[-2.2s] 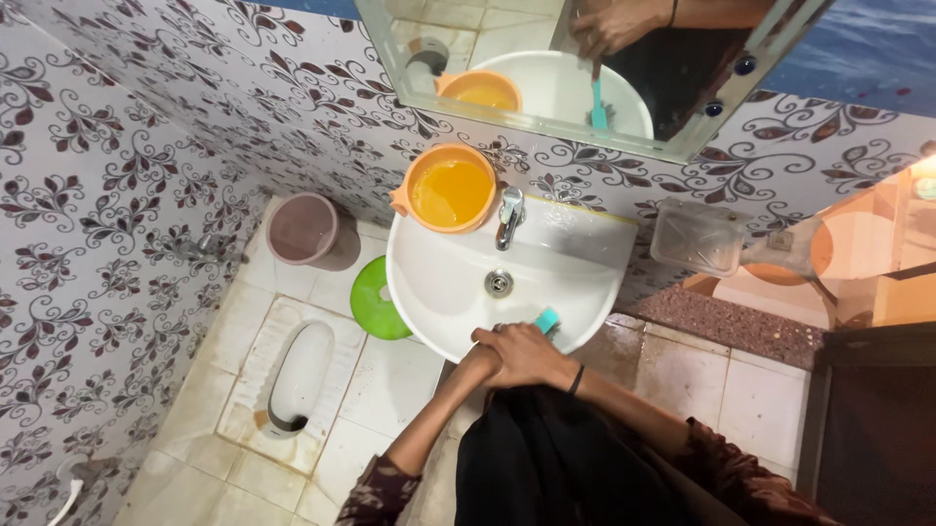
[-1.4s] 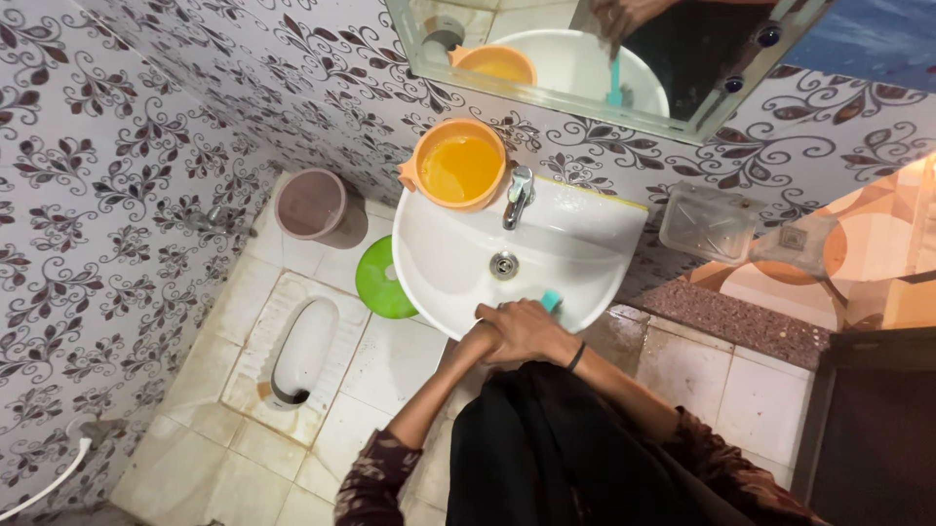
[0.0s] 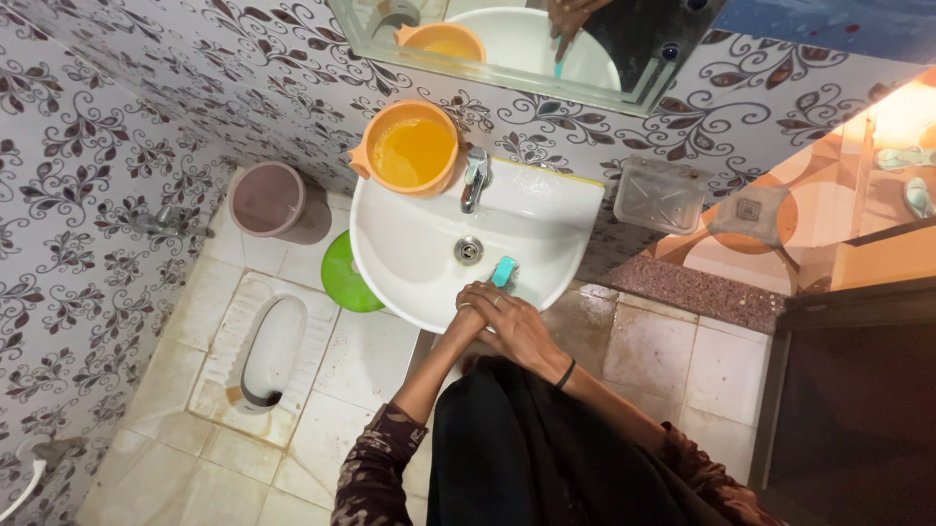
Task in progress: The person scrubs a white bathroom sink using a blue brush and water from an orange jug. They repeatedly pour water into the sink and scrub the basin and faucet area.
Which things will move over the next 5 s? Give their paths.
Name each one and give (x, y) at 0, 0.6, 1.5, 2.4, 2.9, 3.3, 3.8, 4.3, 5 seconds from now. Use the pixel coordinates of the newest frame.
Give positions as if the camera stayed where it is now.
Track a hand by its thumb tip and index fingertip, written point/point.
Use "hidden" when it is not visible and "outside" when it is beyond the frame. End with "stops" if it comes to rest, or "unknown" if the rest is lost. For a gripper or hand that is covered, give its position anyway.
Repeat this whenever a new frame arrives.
blue scrub brush: (500, 278) (498, 273) (466, 278) (390, 211) (421, 233) (485, 273) (376, 228) (459, 284) (517, 274)
left hand: (501, 304)/(493, 299) (492, 305)/(487, 300) (452, 305)/(452, 301) (381, 246)/(380, 247) (411, 259)/(409, 258) (458, 293)/(461, 285) (361, 257)/(353, 251) (436, 301)/(438, 300) (501, 314)/(498, 299)
right hand: (478, 334)/(461, 297) (488, 331)/(477, 297) (425, 388)/(403, 340) (466, 335)/(456, 316) (469, 340)/(460, 317) (475, 337)/(466, 313) (498, 333)/(493, 310) (489, 335)/(482, 313) (487, 329)/(494, 281)

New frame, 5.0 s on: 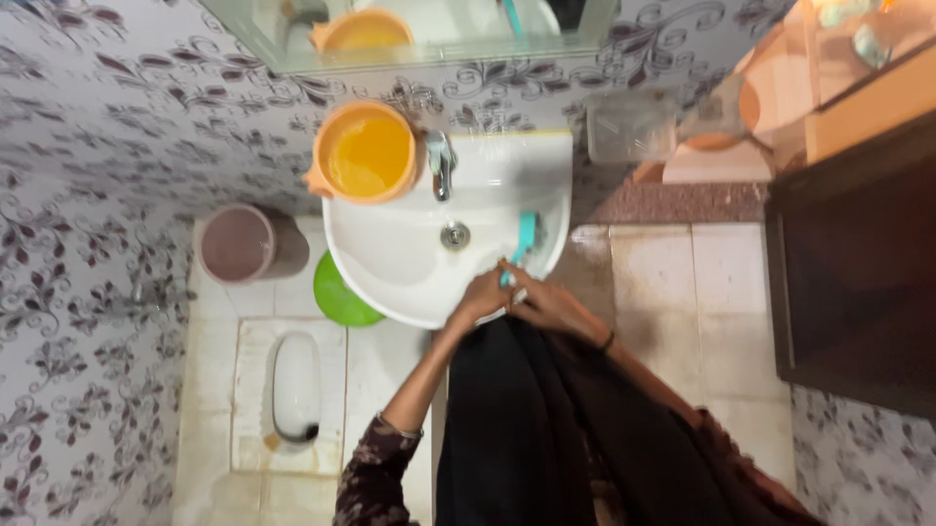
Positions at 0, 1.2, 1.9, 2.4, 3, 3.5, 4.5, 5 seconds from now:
blue scrub brush: (521, 245) (520, 235) (460, 277) (474, 261) (434, 234) (493, 231) (509, 267) (514, 228)
left hand: (516, 290)/(507, 275) (509, 318)/(496, 288) (507, 337)/(490, 283) (509, 341)/(486, 288) (498, 345)/(466, 297) (496, 336)/(460, 291) (507, 341)/(480, 288) (506, 348)/(483, 293)
right hand: (510, 309)/(502, 261) (545, 262)/(545, 247) (501, 306)/(494, 287) (511, 291)/(503, 267) (472, 256)/(464, 241) (515, 256)/(517, 252) (530, 277)/(534, 261) (535, 248)/(540, 248)

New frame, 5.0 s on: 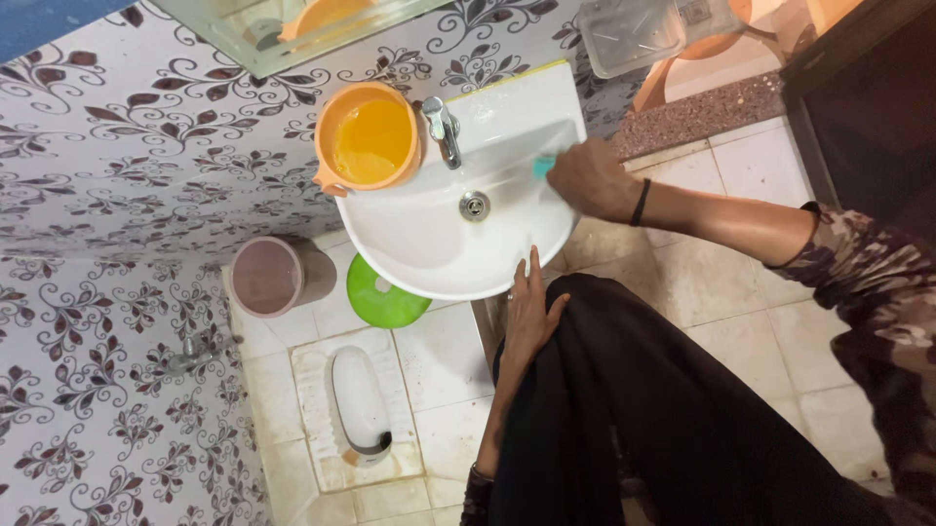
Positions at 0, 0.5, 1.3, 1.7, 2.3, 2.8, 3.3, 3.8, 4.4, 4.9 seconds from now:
blue scrub brush: (546, 168) (552, 199) (503, 206) (503, 227) (437, 248) (511, 222) (501, 213) (519, 223) (520, 223) (527, 216)
orange plastic jug: (369, 137) (369, 137) (369, 137) (369, 137) (369, 137) (369, 137) (369, 137) (382, 124) (384, 133) (393, 150)
left hand: (568, 293)/(529, 244) (568, 296)/(530, 247) (563, 298)/(529, 252) (561, 300)/(538, 262) (565, 304)/(555, 274) (560, 301)/(550, 271) (427, 207)/(402, 202) (345, 171)/(351, 167) (354, 174)/(364, 171) (354, 187)/(358, 202)
right hand: (573, 183)/(578, 181) (579, 202)/(583, 187) (529, 217)/(531, 204) (530, 236)/(528, 222) (468, 256)/(466, 244) (546, 227)/(538, 217) (532, 235)/(534, 226) (554, 243)/(547, 229) (553, 242)/(547, 229) (576, 229)/(563, 225)

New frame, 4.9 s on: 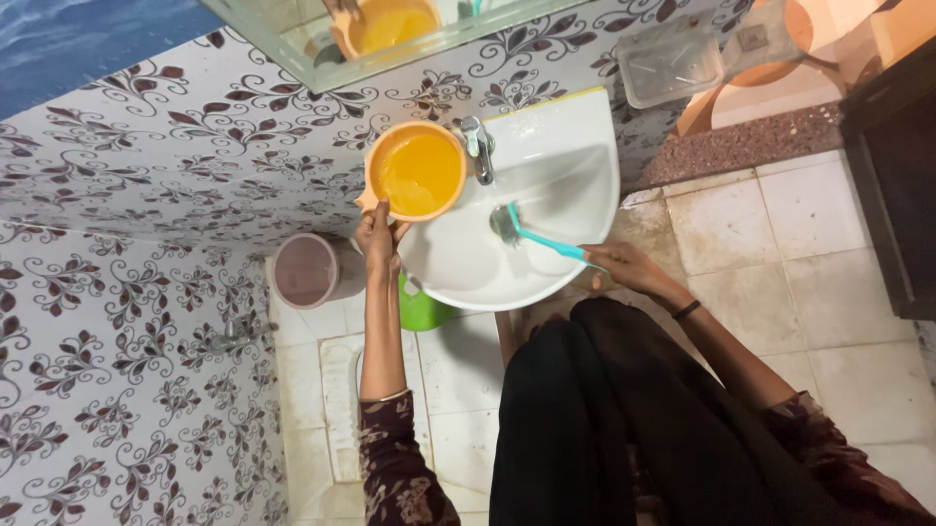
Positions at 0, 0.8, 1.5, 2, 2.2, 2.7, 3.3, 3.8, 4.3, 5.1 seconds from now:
blue scrub brush: (544, 241) (556, 258) (576, 267) (534, 230) (538, 231) (516, 238) (556, 208) (477, 226) (530, 208) (524, 232)
orange plastic jug: (415, 172) (442, 224) (462, 224) (398, 194) (396, 187) (392, 176) (392, 165) (399, 157) (391, 157) (397, 162)
left hand: (383, 201)/(386, 215) (396, 242)/(393, 260) (411, 243)/(411, 255) (361, 228)/(366, 224) (361, 217)/(363, 214) (360, 205)/(363, 206) (355, 201)/(362, 197) (365, 199)/(370, 193) (355, 198)/(363, 194) (367, 205)/(370, 199)
right hand: (590, 259)/(580, 254) (597, 273)/(579, 270) (619, 277)/(597, 276) (570, 235)/(564, 227) (572, 239)/(566, 235) (562, 252)/(545, 239) (586, 231)/(586, 224) (511, 247)/(502, 234) (561, 229)/(555, 215) (557, 250)/(548, 238)

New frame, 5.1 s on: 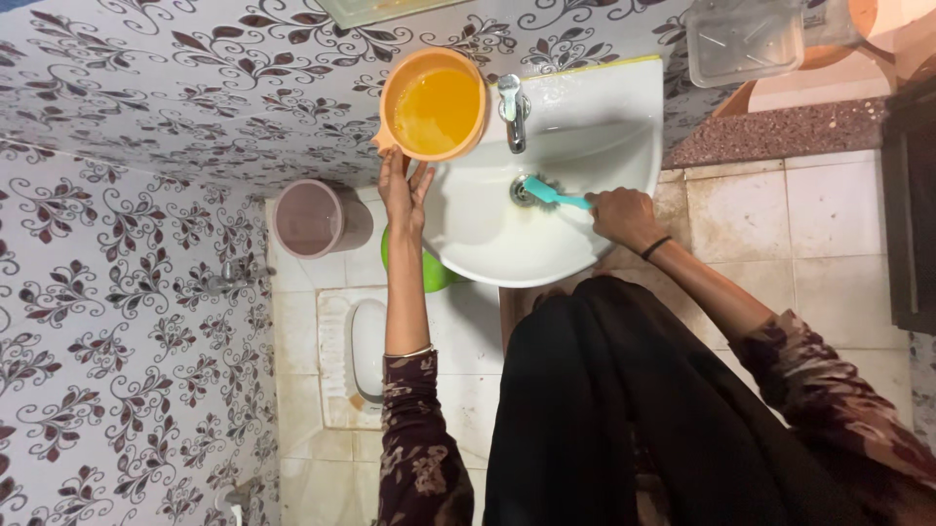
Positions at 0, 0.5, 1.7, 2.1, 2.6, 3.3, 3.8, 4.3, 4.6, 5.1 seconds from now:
blue scrub brush: (557, 197) (510, 218) (516, 228) (469, 196) (471, 192) (519, 218) (511, 193) (567, 210) (560, 189) (551, 175)
left hand: (396, 151)/(398, 144) (398, 152)/(398, 147) (521, 232)/(515, 233) (464, 230)/(467, 218) (465, 230)/(458, 227) (492, 243)/(481, 231) (500, 230)/(499, 218) (549, 242)/(552, 231) (555, 224)/(556, 219) (547, 213)/(548, 204)
right hand: (591, 219)/(581, 206) (548, 224)/(541, 215) (526, 269)/(511, 249) (579, 283)/(565, 266) (618, 269)/(602, 255) (661, 252)/(642, 237) (685, 242)/(664, 227) (686, 242)/(665, 227) (694, 241)/(671, 224) (698, 236)/(676, 222)

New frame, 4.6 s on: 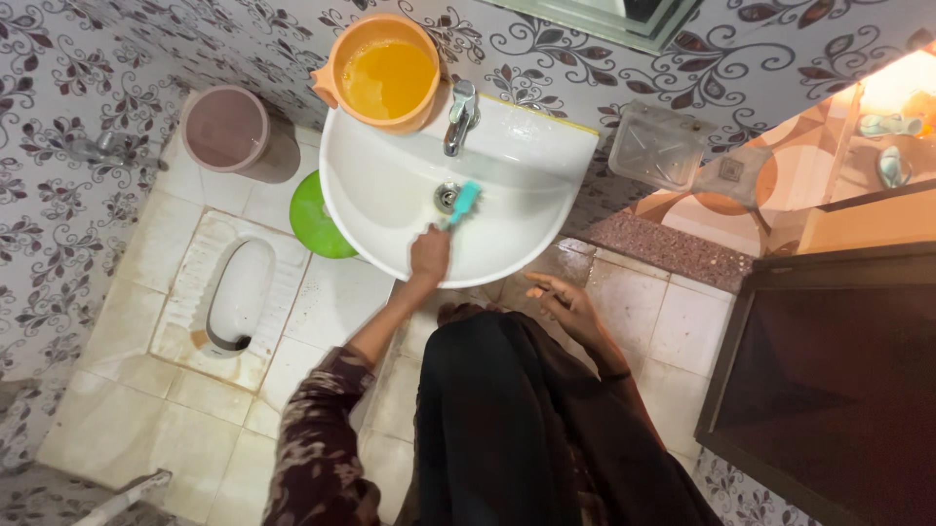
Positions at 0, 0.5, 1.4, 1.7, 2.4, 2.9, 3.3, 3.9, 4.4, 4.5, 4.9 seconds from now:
blue scrub brush: (459, 209) (456, 194) (376, 194) (477, 231) (366, 220) (359, 186) (439, 215) (378, 163) (420, 215) (396, 170) (476, 223)
left hand: (442, 239)/(446, 235) (439, 226)/(444, 219) (372, 227)/(376, 227) (438, 254)/(441, 247) (354, 238)/(358, 236) (358, 217)/(360, 215) (405, 224)/(406, 226) (355, 202)/(357, 200) (394, 228)/(400, 225) (388, 208)/(390, 209) (453, 254)/(464, 250)

